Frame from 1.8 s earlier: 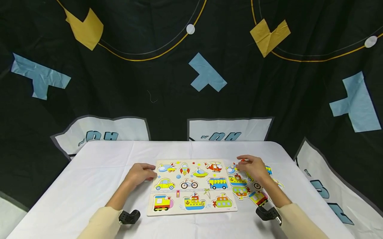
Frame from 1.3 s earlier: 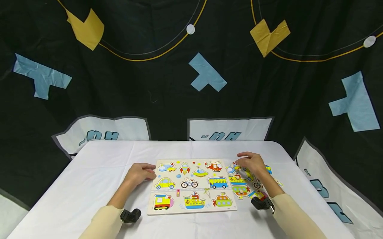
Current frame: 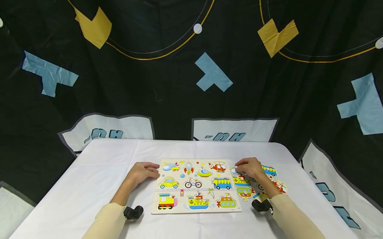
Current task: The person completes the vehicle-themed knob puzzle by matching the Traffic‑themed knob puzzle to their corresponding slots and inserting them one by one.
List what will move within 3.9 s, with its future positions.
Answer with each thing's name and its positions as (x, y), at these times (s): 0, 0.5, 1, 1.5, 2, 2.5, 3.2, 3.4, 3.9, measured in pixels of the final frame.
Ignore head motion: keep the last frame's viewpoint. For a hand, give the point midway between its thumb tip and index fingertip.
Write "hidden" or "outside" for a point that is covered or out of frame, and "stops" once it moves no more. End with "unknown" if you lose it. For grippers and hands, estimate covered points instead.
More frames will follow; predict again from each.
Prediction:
blue and yellow airplane puzzle piece: (237, 170) (236, 168) (214, 165) (192, 166) (177, 166) (171, 168) stops
right hand: (231, 166) (230, 163) (210, 162) (189, 162) (173, 164) (168, 165) (166, 165) (165, 165) (176, 158)

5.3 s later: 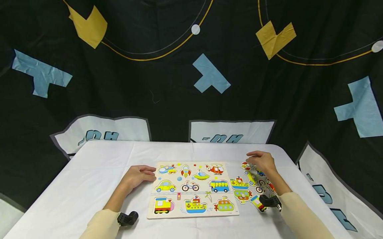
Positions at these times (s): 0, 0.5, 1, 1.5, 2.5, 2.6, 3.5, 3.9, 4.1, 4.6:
red-finned rocket puzzle piece: (247, 166) (247, 166) (246, 166) (243, 164) (209, 167) (207, 168) (186, 172) stops
right hand: (242, 157) (242, 163) (243, 164) (239, 162) (203, 163) (201, 164) (183, 169) stops

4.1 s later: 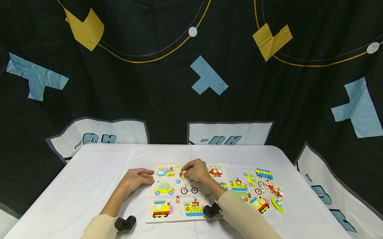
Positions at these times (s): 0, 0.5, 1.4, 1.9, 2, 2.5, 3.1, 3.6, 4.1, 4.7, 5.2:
yellow flying saucer puzzle piece: (277, 204) (277, 204) (277, 204) (277, 204) (277, 204) (277, 204) (277, 204) (277, 204) (277, 205) (279, 203) (271, 188)
right hand: (179, 173) (179, 173) (209, 163) (234, 161) (239, 163) (263, 178) (272, 193) (272, 201) (271, 202) (273, 200) (265, 186)

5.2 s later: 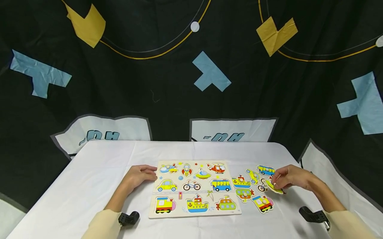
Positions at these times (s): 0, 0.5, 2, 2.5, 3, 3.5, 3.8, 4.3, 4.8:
yellow flying saucer puzzle piece: (274, 186) (251, 177) (205, 174) stops
right hand: (268, 184) (244, 174) (201, 171) (197, 172) (197, 173) (199, 170) (209, 165) (228, 162) (246, 165)

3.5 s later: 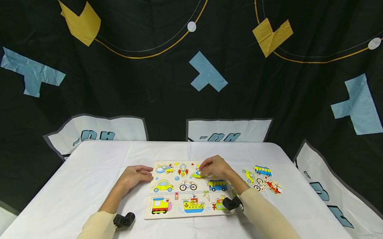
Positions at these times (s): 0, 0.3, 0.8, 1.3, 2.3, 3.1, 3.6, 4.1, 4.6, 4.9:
red helicopter puzzle piece: (274, 187) (274, 187) (274, 187) (274, 187) (274, 187) (272, 185) (273, 185) (262, 176) (247, 172) (235, 169)
right hand: (195, 171) (205, 165) (224, 162) (242, 165) (265, 179) (266, 182) (266, 180) (255, 174) (241, 170) (229, 167)

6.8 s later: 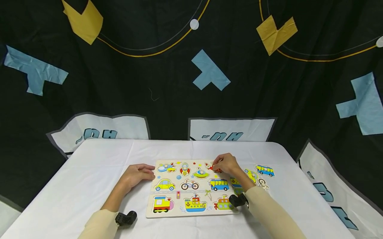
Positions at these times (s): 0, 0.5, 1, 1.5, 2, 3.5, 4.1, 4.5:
yellow car puzzle piece: (251, 175) (251, 175) (251, 175) (251, 175) (251, 175) (247, 173) (227, 173) (211, 174)
right hand: (209, 165) (214, 163) (228, 160) (241, 165) (248, 171) (245, 171) (224, 170) (208, 171)

